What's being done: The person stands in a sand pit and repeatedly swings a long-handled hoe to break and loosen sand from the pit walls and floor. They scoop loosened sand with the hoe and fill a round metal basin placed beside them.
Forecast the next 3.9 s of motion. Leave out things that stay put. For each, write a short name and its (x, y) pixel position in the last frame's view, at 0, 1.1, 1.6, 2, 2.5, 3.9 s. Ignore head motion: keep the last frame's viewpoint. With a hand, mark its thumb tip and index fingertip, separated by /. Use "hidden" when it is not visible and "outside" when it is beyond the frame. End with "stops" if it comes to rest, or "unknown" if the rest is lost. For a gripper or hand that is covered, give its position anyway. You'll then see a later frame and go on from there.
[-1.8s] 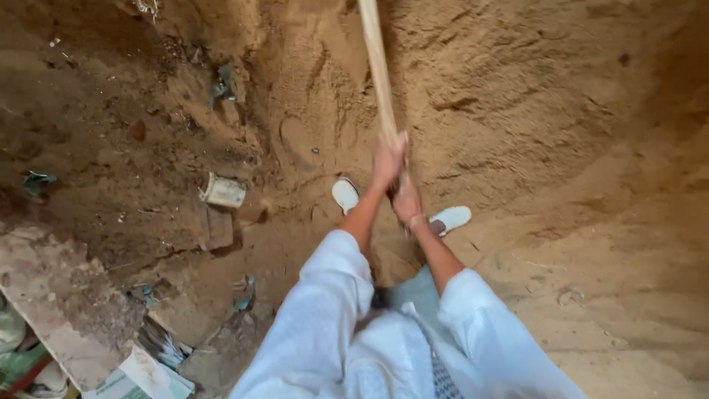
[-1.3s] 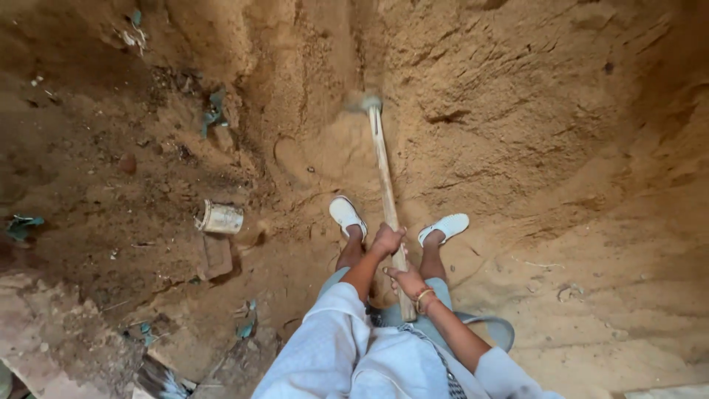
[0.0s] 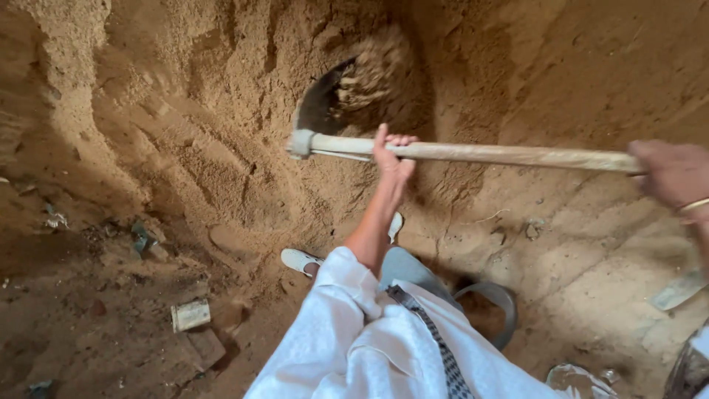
long-handled hoe with wooden handle: (443, 152) (218, 204) (254, 201) (250, 217) (257, 214) (330, 253)
left hand: (379, 123)/(386, 139) (241, 195)/(245, 202) (297, 221)/(304, 231) (294, 222)/(297, 229) (269, 199)/(273, 203) (285, 233)/(286, 242)
right hand: (632, 181)/(630, 166) (304, 256)/(310, 243) (307, 251)/(314, 250) (257, 245)/(265, 225) (279, 243)/(291, 243) (389, 265)/(384, 251)

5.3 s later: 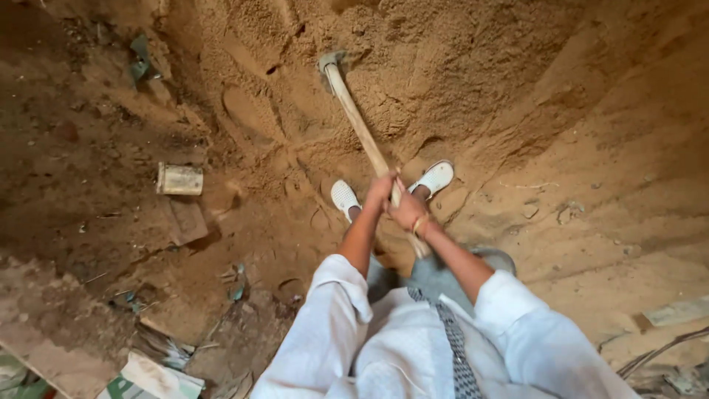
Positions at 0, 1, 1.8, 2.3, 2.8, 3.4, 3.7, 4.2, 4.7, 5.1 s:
long-handled hoe with wooden handle: (371, 147) (546, 172) (417, 224) (344, 207) (341, 164) (384, 194) (408, 224) (579, 163) (440, 198) (396, 232)
left hand: (397, 173)/(399, 181) (498, 105)/(495, 120) (384, 181)/(383, 190) (345, 183)/(346, 191) (416, 189)/(413, 199) (395, 182)/(396, 189) (370, 178)/(372, 183) (490, 98)/(493, 115) (397, 142)/(397, 150) (358, 178)/(355, 188)
right hand: (387, 204)/(395, 187) (670, 300)/(675, 278) (526, 319)/(531, 295) (413, 267)/(419, 249) (407, 221)/(416, 209) (421, 244)/(430, 239) (506, 315)/(510, 294) (676, 286)/(686, 270) (573, 295)/(573, 280) (498, 338)/(501, 311)

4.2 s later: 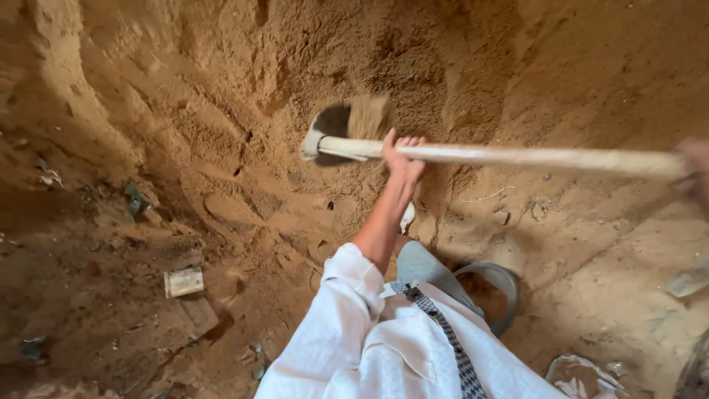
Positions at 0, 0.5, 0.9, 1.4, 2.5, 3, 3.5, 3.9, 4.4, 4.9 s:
long-handled hoe with wooden handle: (471, 154) (384, 221) (363, 263) (311, 209) (386, 226) (382, 262) (354, 234) (438, 126) (329, 243) (329, 261)
left hand: (391, 132)/(398, 143) (338, 189)/(340, 195) (327, 230)/(327, 239) (343, 208)/(345, 213) (412, 242)/(415, 249) (358, 220)/(357, 221) (295, 194)/(303, 205) (360, 108)/(372, 118) (260, 237)/(269, 247) (262, 246)/(268, 255)
right hand: (590, 225)/(594, 208) (529, 267)/(525, 254) (465, 326)/(465, 301) (360, 254)/(366, 244) (402, 262)/(404, 263) (411, 312)/(414, 307) (467, 281)/(463, 266) (614, 134)/(618, 129) (422, 234)/(418, 225) (401, 268)/(394, 248)

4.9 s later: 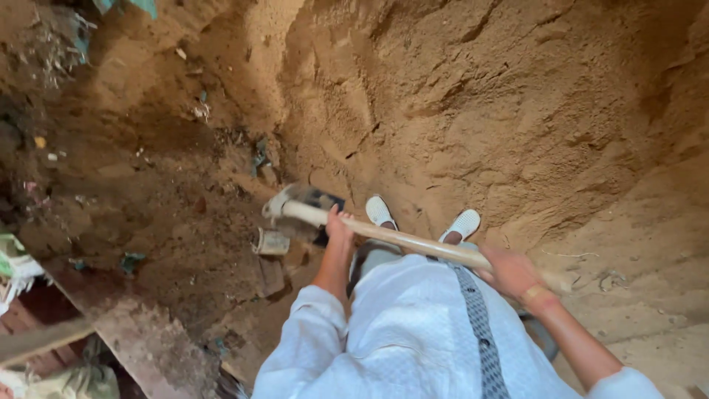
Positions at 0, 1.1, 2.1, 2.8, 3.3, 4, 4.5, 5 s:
long-handled hoe with wooden handle: (399, 238) (404, 153) (481, 211) (459, 225) (414, 277) (401, 208) (438, 229) (469, 285)
left hand: (334, 199)/(337, 210) (437, 192)/(428, 198) (450, 160)/(451, 164) (434, 178)/(432, 185) (372, 237)/(370, 248) (417, 223)/(416, 230) (460, 278)/(452, 286) (479, 326)/(475, 327)
right hand: (480, 272)/(479, 251) (437, 231)/(442, 220) (574, 327)/(575, 297) (573, 333)/(569, 313) (533, 335)/(532, 329) (429, 275)/(435, 267) (469, 322)/(477, 304) (494, 372)/(499, 362)

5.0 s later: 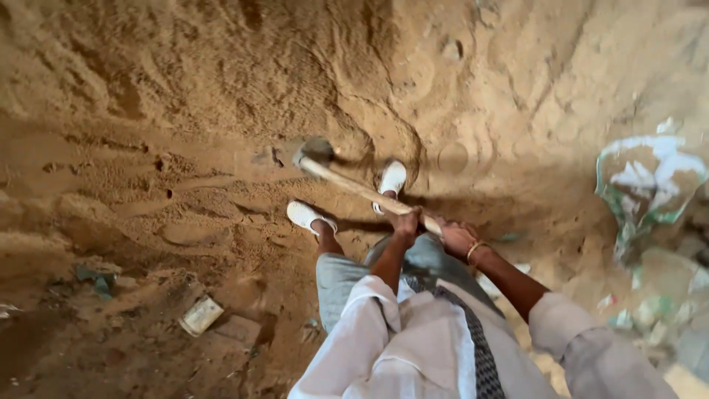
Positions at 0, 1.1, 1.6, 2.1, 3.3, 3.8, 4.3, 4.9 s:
long-handled hoe with wooden handle: (371, 195) (410, 194) (398, 223) (422, 220) (388, 205) (403, 212) (447, 227) (521, 239)
round metal basin: (311, 304) (311, 304) (311, 304) (531, 283) (522, 163) stops
left hand: (416, 208)/(418, 210) (402, 199)/(402, 202) (404, 205)/(403, 207) (427, 208)/(428, 211) (392, 190)/(390, 196) (418, 222)/(421, 225) (404, 190)/(406, 191) (477, 196)/(478, 207)
right hand: (442, 238)/(441, 225) (466, 215)/(466, 200) (510, 247)/(496, 258) (519, 254)/(514, 260) (503, 207)/(470, 210) (423, 245)/(424, 242) (510, 273)/(503, 261) (608, 295)/(607, 278)

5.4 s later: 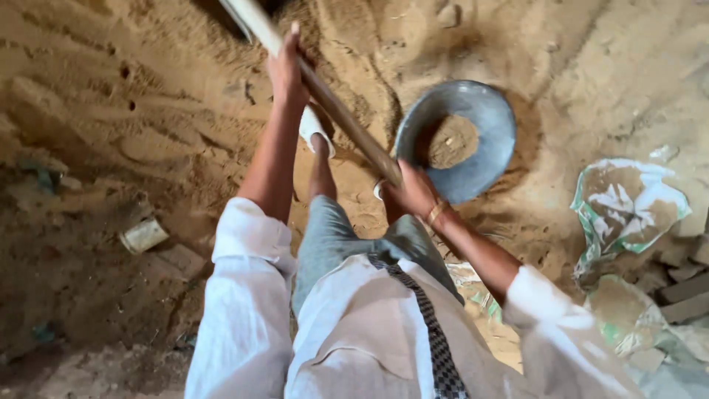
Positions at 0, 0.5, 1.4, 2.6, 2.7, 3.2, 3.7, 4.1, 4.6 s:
long-handled hoe with wooden handle: (316, 89) (333, 61) (408, 178) (394, 113) (392, 148) (403, 159) (432, 218) (411, 201) (357, 232)
left hand: (296, 35)/(298, 52) (373, 109)/(361, 110) (391, 118)/(390, 128) (405, 150)/(404, 161) (405, 169)/(404, 175) (414, 159)/(417, 164) (428, 173)/(424, 186) (395, 162)/(396, 172) (329, 202)/(335, 212)
right hand: (379, 185)/(390, 168) (362, 141)/(370, 128) (450, 260)/(454, 242) (389, 177)/(410, 150) (392, 191)/(410, 168) (410, 201)/(409, 198) (477, 310)/(483, 293) (481, 284)/(484, 265) (449, 256)/(453, 258)

